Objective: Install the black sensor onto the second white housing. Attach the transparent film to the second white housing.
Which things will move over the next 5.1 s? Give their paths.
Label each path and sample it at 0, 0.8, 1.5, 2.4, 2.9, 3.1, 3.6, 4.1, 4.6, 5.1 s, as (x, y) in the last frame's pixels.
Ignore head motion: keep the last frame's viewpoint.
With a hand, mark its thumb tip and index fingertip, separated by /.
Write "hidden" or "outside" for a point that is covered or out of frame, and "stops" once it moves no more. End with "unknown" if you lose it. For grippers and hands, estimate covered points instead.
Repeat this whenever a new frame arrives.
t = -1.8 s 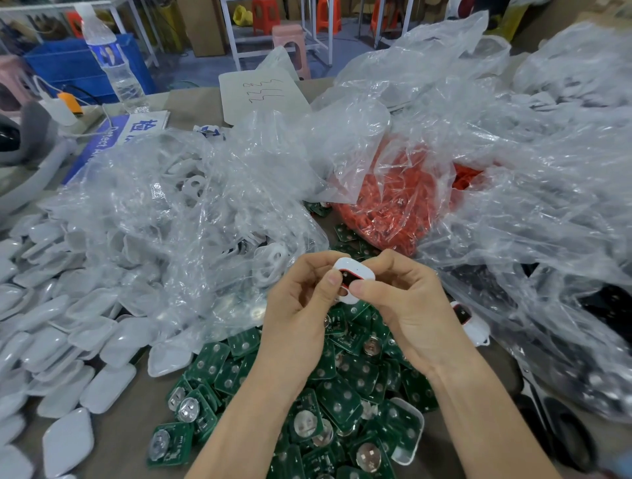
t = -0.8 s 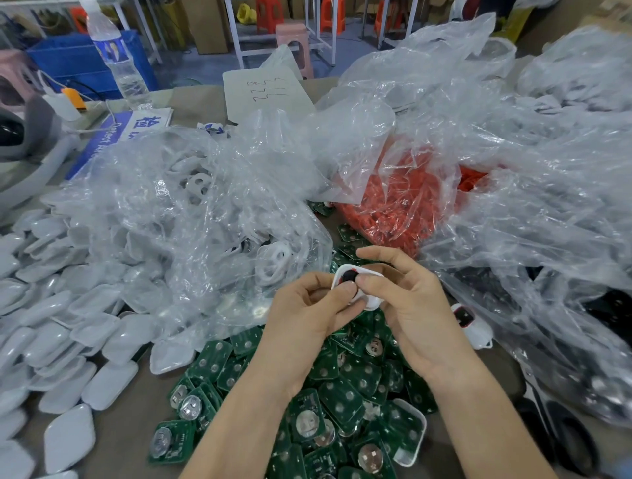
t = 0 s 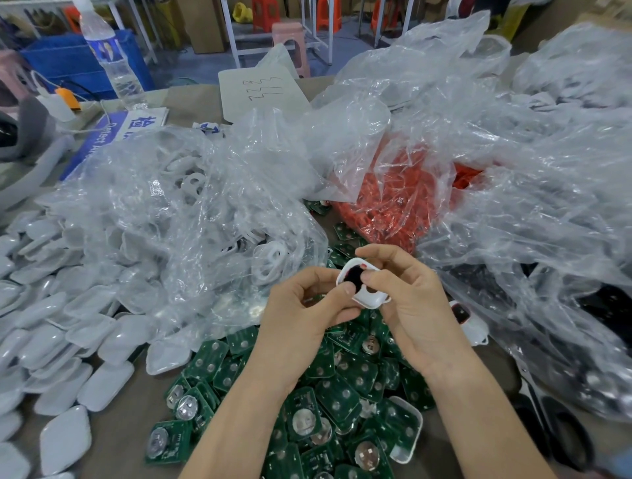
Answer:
white housing with keyring loop: (362, 283) (365, 285) (363, 293) (368, 287) (356, 287) (347, 287) (336, 287) (307, 267) (296, 258) (294, 258)
black sensor piece: (355, 277) (360, 276) (359, 281) (364, 277) (352, 277) (344, 278) (334, 278) (296, 260) (285, 251) (283, 251)
left hand: (354, 285)/(359, 280) (361, 289)/(358, 290) (352, 287)/(351, 299) (359, 287)/(361, 280) (348, 284)/(352, 287) (343, 283)/(341, 291) (329, 280)/(348, 273) (297, 262)/(297, 259) (284, 251)/(290, 248) (286, 255)/(292, 250)
right hand: (357, 276)/(354, 258) (357, 277)/(359, 255) (355, 283)/(357, 280) (361, 279)/(366, 270) (349, 275)/(356, 271) (345, 278)/(348, 274) (342, 280)/(336, 267) (459, 125)/(443, 118) (481, 139)/(481, 131) (476, 137)/(467, 133)

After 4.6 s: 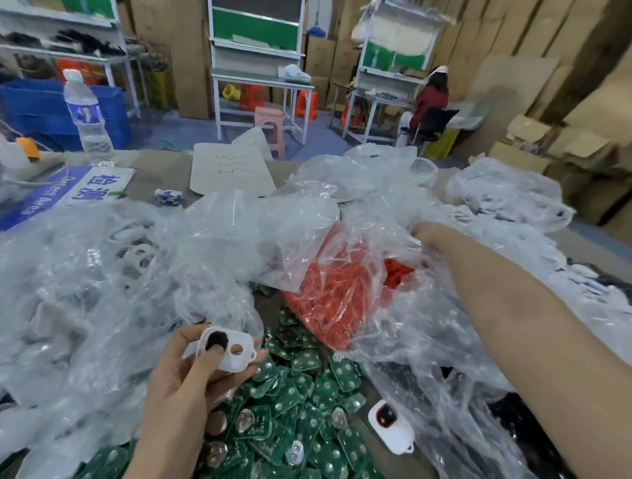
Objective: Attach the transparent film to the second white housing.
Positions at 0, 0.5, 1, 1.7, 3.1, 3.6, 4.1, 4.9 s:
white housing with keyring loop: (227, 350) (226, 348) (225, 348) (232, 347) (248, 363) (253, 369) (262, 379) (271, 392)
black sensor piece: (216, 342) (215, 341) (215, 340) (219, 344) (238, 365) (244, 369) (251, 378) (261, 389)
small white round button: hidden hidden hidden (273, 336) (255, 360) (260, 364) (274, 378) (280, 392)
left hand: (217, 340)/(221, 340) (219, 344)/(224, 341) (218, 344)/(224, 344) (228, 347)/(225, 347) (257, 362)/(267, 352) (262, 373)/(271, 362) (274, 385)/(266, 369) (285, 388)/(279, 381)
right hand: (415, 239)/(415, 231) (411, 236)/(405, 231) (433, 228)/(430, 219) (281, 356)/(272, 337) (259, 361)/(257, 351) (258, 367)/(255, 354) (268, 378)/(274, 346) (272, 392)/(274, 380)

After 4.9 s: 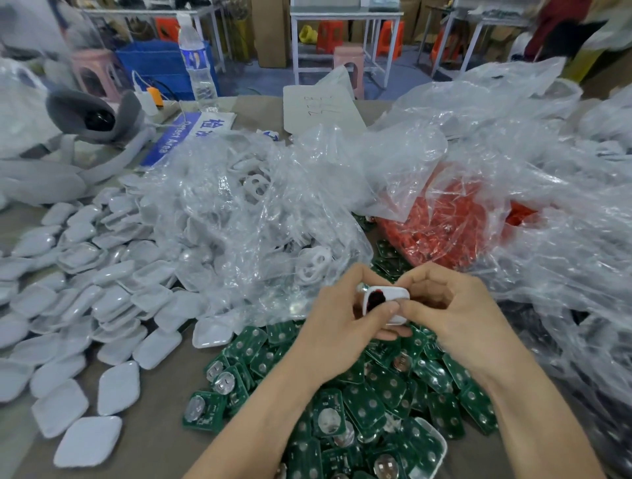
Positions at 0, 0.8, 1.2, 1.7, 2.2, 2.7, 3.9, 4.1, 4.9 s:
white housing with keyring loop: (386, 304) (352, 281) (349, 275) (349, 275) (349, 276) (358, 286) (362, 284) (369, 290) (373, 294)
black sensor piece: (376, 300) (341, 279) (336, 272) (338, 277) (340, 277) (347, 291) (355, 279) (360, 283) (364, 284)
small white round button: (395, 305) (363, 281) (359, 274) (359, 274) (359, 274) (366, 286) (370, 291) (377, 298) hidden
transparent film: hidden hidden (402, 157) (357, 236) (355, 243) (356, 254) (388, 265) (386, 272) (388, 287)
left hand: (399, 304)/(396, 295) (358, 278)/(370, 269) (346, 268)/(363, 261) (332, 255)/(363, 257) (339, 275)/(363, 264) (347, 264)/(372, 272) (375, 309)/(379, 259) (378, 308)/(384, 261) (379, 297)/(390, 277)
right hand: (386, 305)/(391, 294) (379, 205)/(380, 198) (388, 184)/(389, 166) (357, 249)/(352, 236) (366, 268)/(371, 243) (367, 262)/(380, 250) (392, 267)/(391, 253) (383, 268)/(389, 263) (402, 266)/(388, 264)

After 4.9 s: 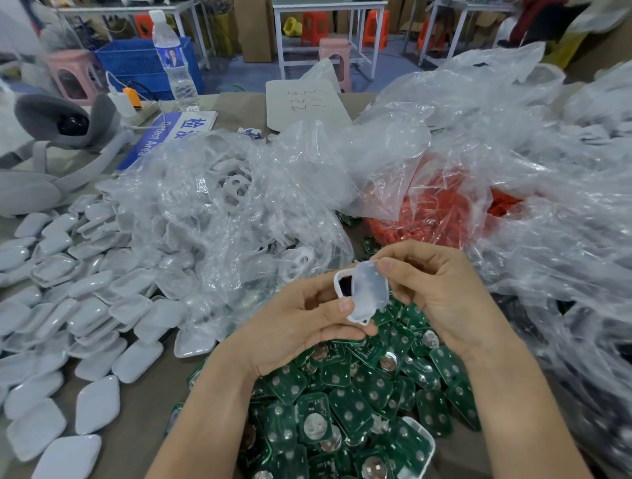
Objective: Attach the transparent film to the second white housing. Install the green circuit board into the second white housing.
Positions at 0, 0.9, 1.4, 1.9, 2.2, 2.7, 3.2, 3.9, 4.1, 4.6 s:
white housing with keyring loop: (355, 295) (356, 294) (357, 298) (327, 278) (316, 271) (318, 274) (324, 281) (337, 294) stops
black sensor piece: (346, 285) (351, 282) (353, 287) (324, 268) (313, 261) (317, 265) (326, 272) hidden hidden hidden
transparent film: (369, 287) (356, 292) (357, 296) (327, 277) (316, 270) (318, 272) (324, 279) (334, 292) hidden hidden
green circuit board: hidden hidden hidden hidden hidden (355, 307) (379, 275) (347, 283) (341, 290) (341, 293)
left hand: (360, 299)/(373, 276) (349, 291)/(378, 285) (352, 298)/(374, 287) (330, 277)/(343, 270) (316, 270)/(332, 258) (320, 278)/(331, 260) (325, 286)/(344, 266) (327, 293)/(360, 273) (332, 291)/(364, 272) (330, 293)/(366, 269)
right hand: (382, 266)/(369, 263) (360, 275)/(365, 270) (357, 281)/(363, 260) (362, 296)/(362, 286) (336, 350)/(329, 314) (352, 295)/(346, 301) (387, 282)/(376, 271) (357, 282)/(359, 261) (348, 283)/(342, 269) (348, 284)/(339, 269)

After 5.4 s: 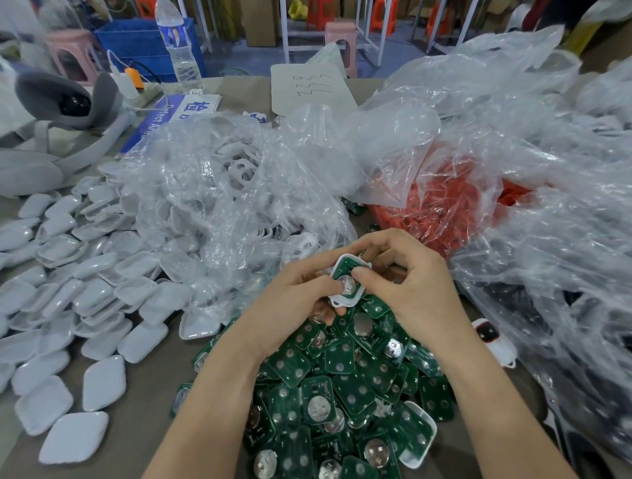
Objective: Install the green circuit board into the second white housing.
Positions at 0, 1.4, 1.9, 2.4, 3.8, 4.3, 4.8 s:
white housing with keyring loop: (349, 281) (329, 278) (291, 329) (294, 310) (324, 270) (322, 259) (318, 252)
green circuit board: (348, 277) (327, 274) (311, 290) (294, 307) (323, 267) (320, 259) (317, 251)
white back cover: (199, 323) (199, 323) (197, 325) (217, 201) (357, 258) (331, 260) (367, 240)
left hand: (347, 286)/(375, 254) (333, 277)/(336, 256) (298, 322)/(306, 331) (293, 315)/(302, 279) (324, 276)/(318, 254) (311, 266)/(327, 237) (308, 260)/(315, 222)
right hand: (350, 271)/(348, 250) (334, 271)/(331, 260) (166, 321)/(165, 314) (200, 198)/(203, 195) (358, 267)/(352, 236) (316, 275)/(329, 240) (352, 251)/(353, 230)

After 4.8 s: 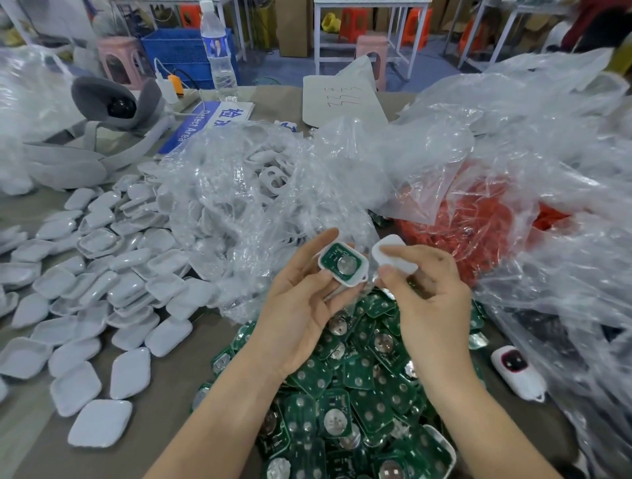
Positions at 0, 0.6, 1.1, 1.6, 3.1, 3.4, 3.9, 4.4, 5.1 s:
white housing with keyring loop: (344, 264) (356, 266) (354, 274) (351, 272) (349, 280) stops
green circuit board: (343, 263) (355, 265) (352, 273) (349, 272) (347, 279) (346, 279) stops
white back cover: (394, 255) (378, 265) (378, 269) (375, 268) (377, 276) (377, 277) (380, 282) hidden hidden
left hand: (334, 271)/(343, 234) (348, 275)/(351, 242) (337, 270)/(352, 253) (334, 268)/(349, 251) (351, 276)/(353, 257) (350, 275)/(360, 259) (346, 274)/(351, 257) stops
right hand: (378, 265)/(382, 245) (371, 272)/(369, 263) (370, 270)/(368, 267) (362, 275)/(364, 266) (361, 287)/(361, 274) (361, 285)/(362, 271) (359, 279)/(359, 268) (367, 280)/(358, 271) (362, 290)/(357, 282)

